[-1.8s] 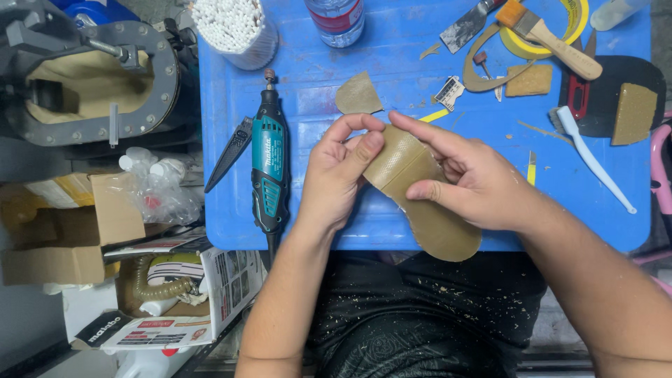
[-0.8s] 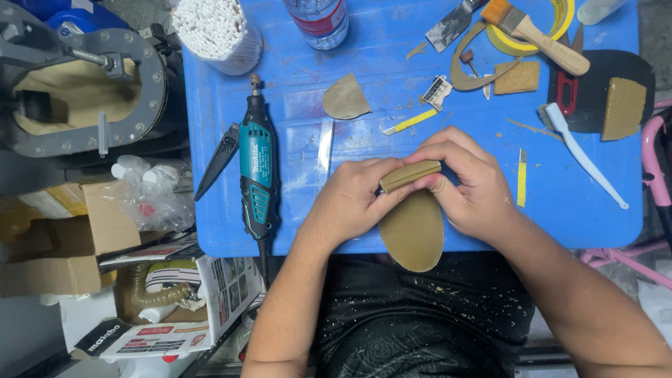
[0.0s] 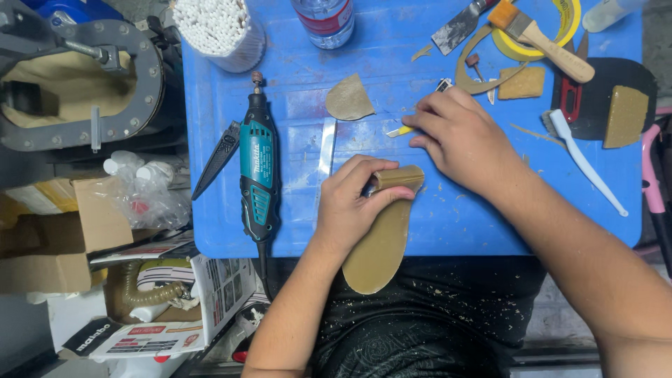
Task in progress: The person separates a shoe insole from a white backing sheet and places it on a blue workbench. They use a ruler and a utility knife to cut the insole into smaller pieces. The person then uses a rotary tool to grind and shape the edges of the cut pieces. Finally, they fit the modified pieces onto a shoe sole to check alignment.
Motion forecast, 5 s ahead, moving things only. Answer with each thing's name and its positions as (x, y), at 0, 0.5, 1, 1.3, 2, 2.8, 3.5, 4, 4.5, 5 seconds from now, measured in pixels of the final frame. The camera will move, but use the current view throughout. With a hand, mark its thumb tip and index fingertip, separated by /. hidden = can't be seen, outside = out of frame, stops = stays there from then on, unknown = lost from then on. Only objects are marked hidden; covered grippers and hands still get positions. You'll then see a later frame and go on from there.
yellow utility knife: (404, 130) (415, 154) hidden hidden hidden hidden (435, 159) (437, 160) (436, 150) hidden
right hand: (413, 144)/(411, 121) (425, 160)/(424, 149) (411, 177)/(402, 162) (410, 177)/(399, 162) (423, 177)/(408, 163) (436, 177)/(423, 163) (445, 175)/(432, 162) (450, 175)/(436, 163) (442, 162)/(439, 151) (409, 175)/(395, 163)

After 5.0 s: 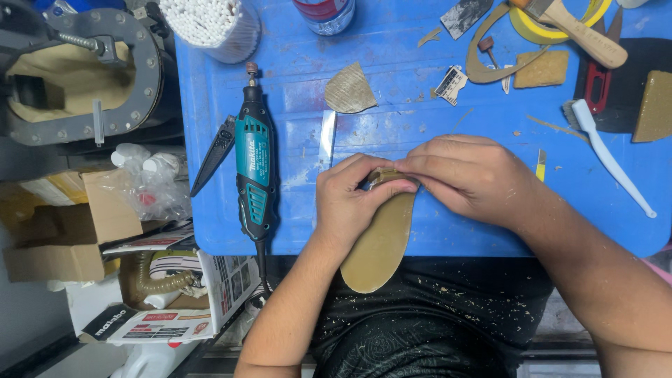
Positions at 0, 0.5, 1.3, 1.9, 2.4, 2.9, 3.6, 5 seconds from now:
tan rubber shoe insole: (380, 237) (381, 238) (385, 239) (384, 239) (391, 240) (423, 240) (402, 94) (478, 107)
yellow utility knife: hidden hidden hidden (437, 167) (468, 151) (482, 176) (449, 148) hidden
left hand: (412, 186)/(396, 167) (412, 185)/(396, 167) (413, 185)/(397, 170) (414, 186)/(396, 171) (417, 189)/(392, 170) (419, 198)/(394, 165) (395, 180)/(384, 168) (395, 183)/(383, 176)
right hand: (413, 177)/(398, 164) (423, 177)/(405, 161) (446, 174)/(430, 161) (456, 175)/(443, 163) (473, 158)/(468, 135) (440, 181)/(474, 181) (424, 163)/(444, 138) (409, 191)/(420, 190)

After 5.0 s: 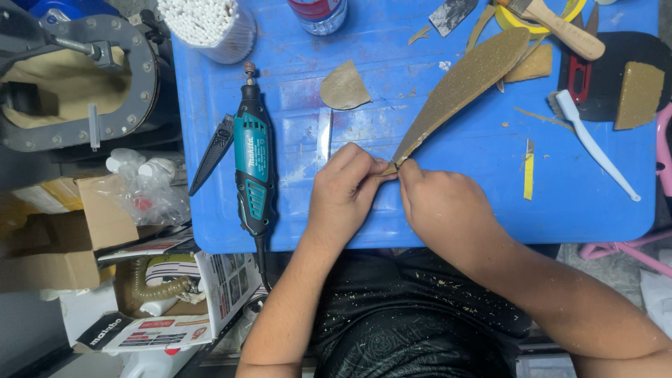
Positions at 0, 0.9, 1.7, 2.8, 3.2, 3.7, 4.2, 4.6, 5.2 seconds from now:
small tan rubber heel piece: hidden (367, 160) (381, 188) (397, 203) (416, 188) (429, 200) (433, 205) (442, 203) (286, 194)
left hand: (389, 174)/(378, 167) (385, 160)/(364, 159) (377, 187)/(367, 190) (418, 219)/(382, 210) (410, 195)/(401, 186) (412, 209)/(407, 199) (415, 220)/(413, 187) (424, 224)/(419, 182) (281, 192)/(270, 169)
right hand: (403, 182)/(413, 181) (399, 181)/(403, 175) (401, 174)/(408, 171) (432, 173)/(426, 162) (431, 207)/(431, 174) (443, 199)/(443, 184) (468, 179)/(441, 175) (478, 174)/(454, 178) (394, 192)/(389, 174)

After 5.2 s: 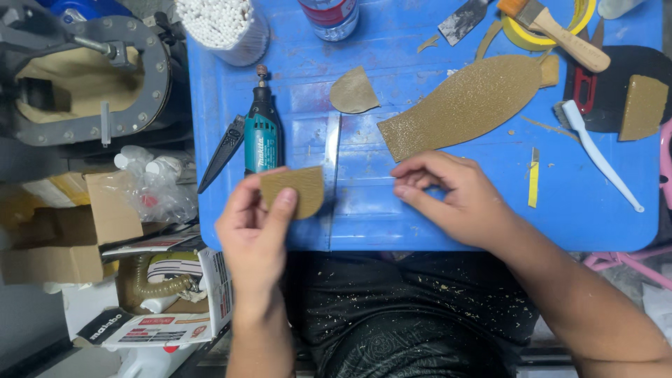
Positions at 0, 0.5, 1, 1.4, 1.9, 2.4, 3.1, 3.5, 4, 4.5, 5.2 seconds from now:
small tan rubber heel piece: (294, 191) (200, 191) (321, 157) (322, 150) (322, 150) (322, 150) (322, 150) (322, 150) (331, 158) (436, 227) (434, 227)
teal Makita rotary tool: (264, 145) (248, 164) (446, 126) (462, 116) (460, 126) (452, 130) (464, 137) (464, 133) (553, 184) (547, 252) (525, 259)
left hand: (289, 189)/(279, 166) (179, 178)/(174, 159) (317, 143)/(319, 123) (422, 203)/(408, 158) (426, 201)/(400, 171) (422, 206)/(395, 167) (414, 209)/(388, 174) (421, 228)/(403, 210) (337, 152)/(329, 141) (433, 180)/(445, 205) (428, 180)/(444, 204)
right hand: (400, 193)/(396, 175) (236, 165)/(273, 92) (468, 93)/(436, 98) (485, 79)/(452, 85) (485, 85)/(462, 92) (478, 87)/(454, 95) (495, 100)/(462, 95) (499, 91)/(462, 93) (511, 210)/(520, 162) (501, 266)/(519, 219) (486, 274)/(501, 229)

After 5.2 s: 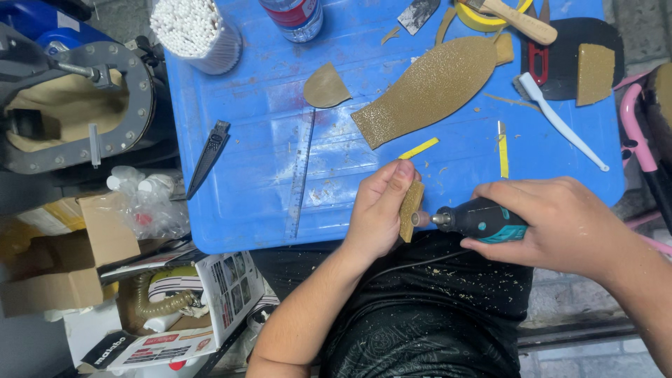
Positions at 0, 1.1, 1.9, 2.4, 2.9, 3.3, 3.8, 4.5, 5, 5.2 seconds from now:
teal Makita rotary tool: (491, 222) (493, 207) (487, 214) (486, 206) (482, 216) (482, 213) (480, 227) (484, 208) (477, 227) (478, 219)
right hand: (468, 249)/(476, 204) (465, 234)/(482, 189) (462, 242)/(472, 195) (462, 233)/(473, 188) (458, 243)/(469, 196) (459, 242)/(469, 194) (464, 251)/(469, 205) (458, 233)/(474, 189) (459, 252)/(462, 205) (456, 245)/(464, 199)

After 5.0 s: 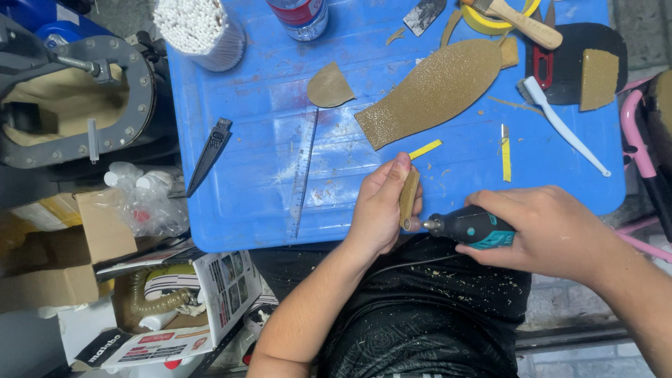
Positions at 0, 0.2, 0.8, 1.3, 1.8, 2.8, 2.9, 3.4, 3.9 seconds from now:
small tan rubber heel piece: (408, 197) (408, 196) (408, 198) (411, 202) (410, 202) (408, 197) (407, 196) (391, 177) (391, 171)
teal Makita rotary tool: (480, 228) (480, 219) (480, 228) (492, 195) (487, 211) (484, 205) (478, 219) (524, 176) (524, 173)
left hand: (400, 157)/(414, 186) (399, 155)/(414, 184) (399, 157)/(414, 183) (404, 159)/(427, 183) (404, 161)/(419, 184) (398, 157)/(414, 183) (398, 155)/(414, 183) (385, 164)/(390, 150) (388, 172)/(374, 145)
right hand: (461, 253)/(465, 206) (459, 245)/(467, 199) (462, 253)/(467, 207) (464, 219)/(483, 174) (463, 236)/(474, 192) (459, 231)/(473, 185) (458, 244)/(467, 197) (506, 211)/(523, 167) (498, 168)/(498, 156)

